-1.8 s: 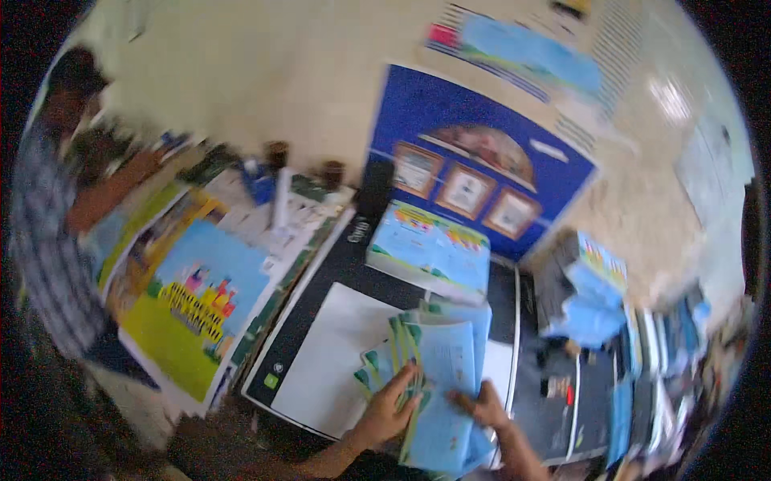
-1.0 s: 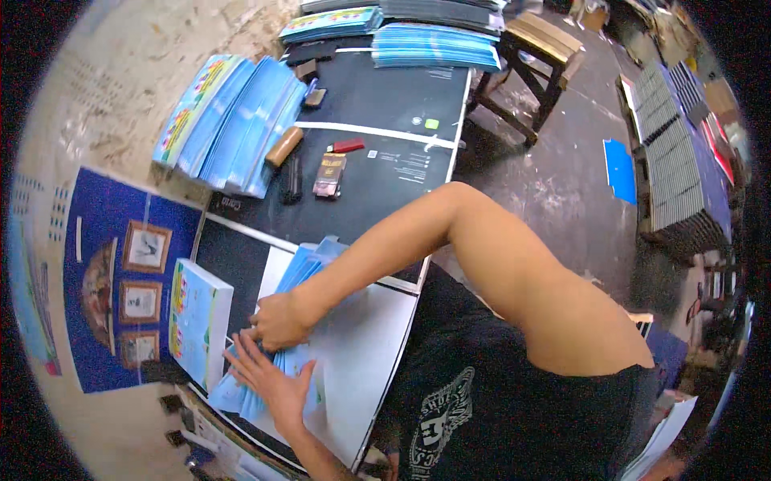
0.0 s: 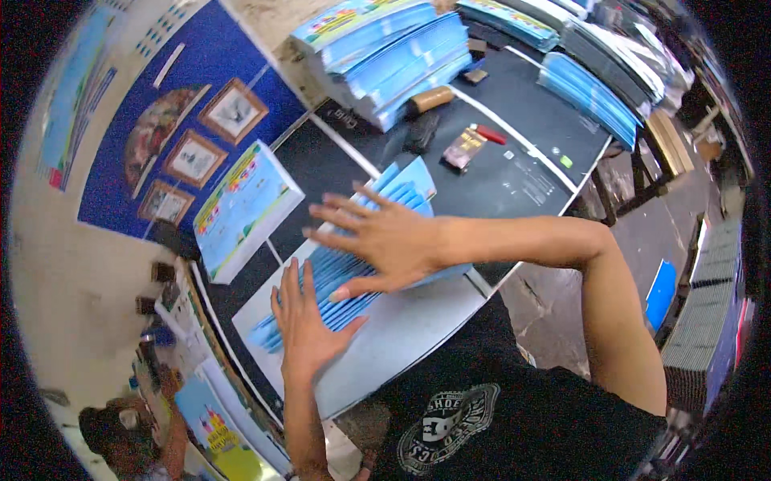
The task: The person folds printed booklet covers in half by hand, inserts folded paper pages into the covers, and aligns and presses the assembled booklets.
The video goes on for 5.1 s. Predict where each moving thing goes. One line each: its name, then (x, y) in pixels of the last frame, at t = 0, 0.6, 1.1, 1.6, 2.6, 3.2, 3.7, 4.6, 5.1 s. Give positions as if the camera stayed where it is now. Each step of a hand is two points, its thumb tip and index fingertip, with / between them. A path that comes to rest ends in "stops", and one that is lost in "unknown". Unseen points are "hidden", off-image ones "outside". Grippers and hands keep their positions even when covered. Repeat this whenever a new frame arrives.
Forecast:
stack of folded blue booklets: (349, 262) (348, 277) (363, 288) (371, 287) (350, 307) (357, 312) (373, 313) (375, 316) (369, 300)
left hand: (361, 317)/(305, 261) (347, 304)/(315, 279) (374, 319)/(337, 277) (386, 317)/(341, 273) (388, 310)/(352, 267) (365, 329)/(334, 301) (347, 352)/(333, 330) (338, 368)/(334, 344) (338, 361)/(306, 327)
right hand: (344, 299)/(315, 229) (385, 272)/(366, 248) (402, 296)/(366, 252) (461, 178)/(445, 151) (408, 320)/(374, 251) (427, 270)/(421, 251) (432, 276)/(435, 257) (445, 271)/(435, 260) (442, 270)/(422, 227)

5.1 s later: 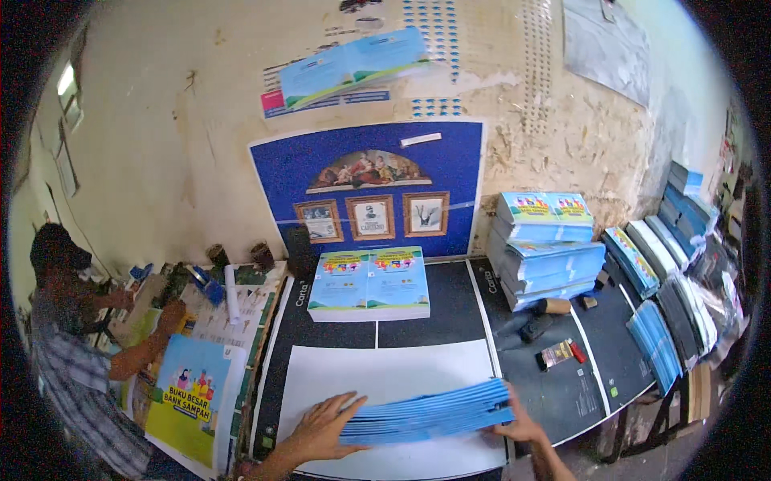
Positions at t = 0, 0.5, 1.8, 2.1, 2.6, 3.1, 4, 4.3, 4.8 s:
stack of folded blue booklets: (426, 414) (420, 416) (423, 422) (396, 383) (431, 380) (421, 427) (415, 431) (414, 426) (420, 416)
left hand: (368, 439)/(368, 400) (353, 441)/(341, 403) (357, 444)/(336, 414) (343, 404)/(378, 399) (384, 436)/(375, 399) (394, 457)/(395, 409) (399, 453)/(393, 420) (368, 445)/(357, 427) (370, 437)/(363, 407)
right hand: (488, 424)/(494, 388) (493, 414)/(501, 396) (494, 428)/(505, 414) (464, 430)/(466, 426) (457, 460)/(477, 423) (570, 369)/(550, 339) (452, 452)/(448, 394) (480, 429)/(478, 404) (487, 429)/(490, 397)

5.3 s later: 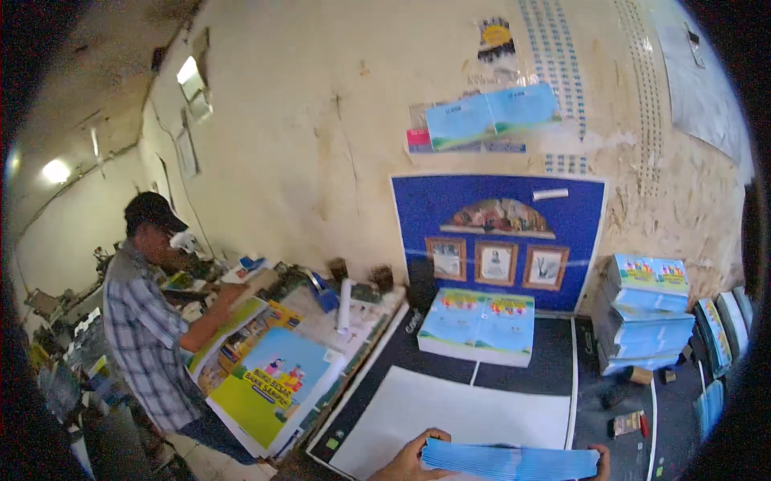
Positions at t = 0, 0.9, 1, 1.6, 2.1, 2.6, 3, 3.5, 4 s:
stack of folded blue booklets: (508, 462) outside outside outside outside outside (502, 473) stops
left hand: (450, 471)/(446, 435) outside/(423, 460) outside/(426, 456) (412, 474)/(408, 462) (427, 477)/(419, 454) (511, 439)/(519, 416) (511, 445)/(516, 421) (509, 451)/(513, 430) (513, 444)/(516, 420)
right hand: (560, 477)/(590, 446) outside outside outside outside/(549, 479) outside/(563, 472) (487, 480)/(514, 430) outside/(522, 448) (516, 478)/(525, 441)

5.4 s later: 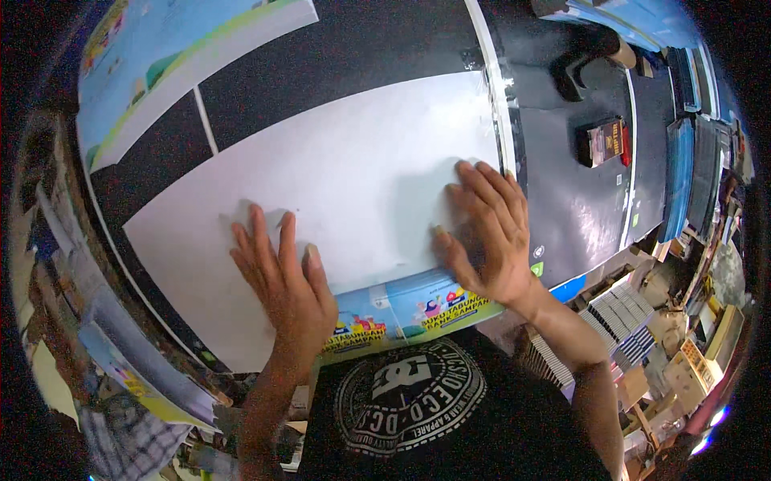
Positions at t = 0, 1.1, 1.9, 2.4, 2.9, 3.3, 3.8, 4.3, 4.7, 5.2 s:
stack of folded blue booklets: (392, 313) (405, 337) (411, 347) (393, 316) (381, 299) (396, 308) (395, 315) (396, 307) (409, 385) (388, 297)
left hand: (309, 254)/(284, 213) (424, 209)/(403, 162) (373, 261)/(324, 205) (324, 227)/(315, 193) (311, 234)/(276, 202) (309, 227)/(288, 196) (269, 273)/(244, 231) (282, 277)/(260, 233) outside (438, 344)/(404, 301)
right hand: (449, 232)/(457, 187) (431, 388)/(420, 313) (449, 284)/(468, 162) (458, 251)/(489, 152) (299, 423)/(215, 387) (446, 224)/(476, 150) (454, 198)/(480, 134) (465, 195)/(485, 136) (434, 453)/(383, 390) (565, 361)/(503, 286)

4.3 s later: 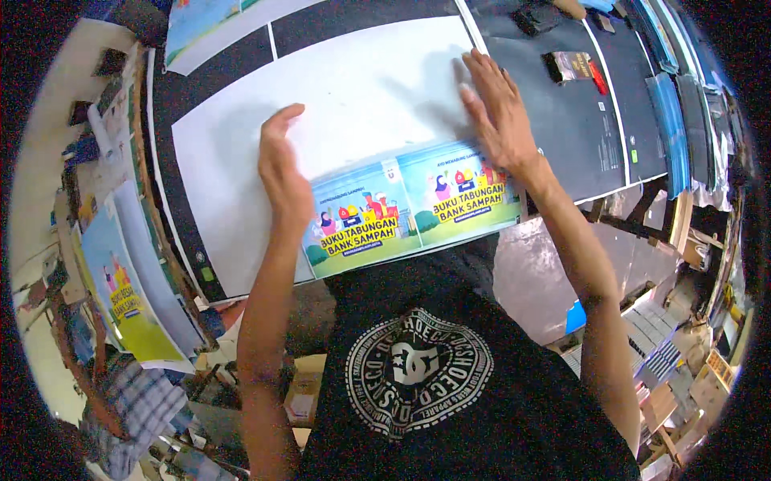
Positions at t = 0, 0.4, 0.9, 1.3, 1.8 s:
left hand: (305, 138)/(296, 106) (206, 381)/(168, 219) (451, 251)/(413, 176) (427, 277)/(406, 224) (423, 279)/(408, 224)
right hand: (460, 96)/(468, 57) (452, 332)/(386, 223) (587, 212)/(501, 147) (600, 194)/(537, 152) (613, 191)/(572, 157)

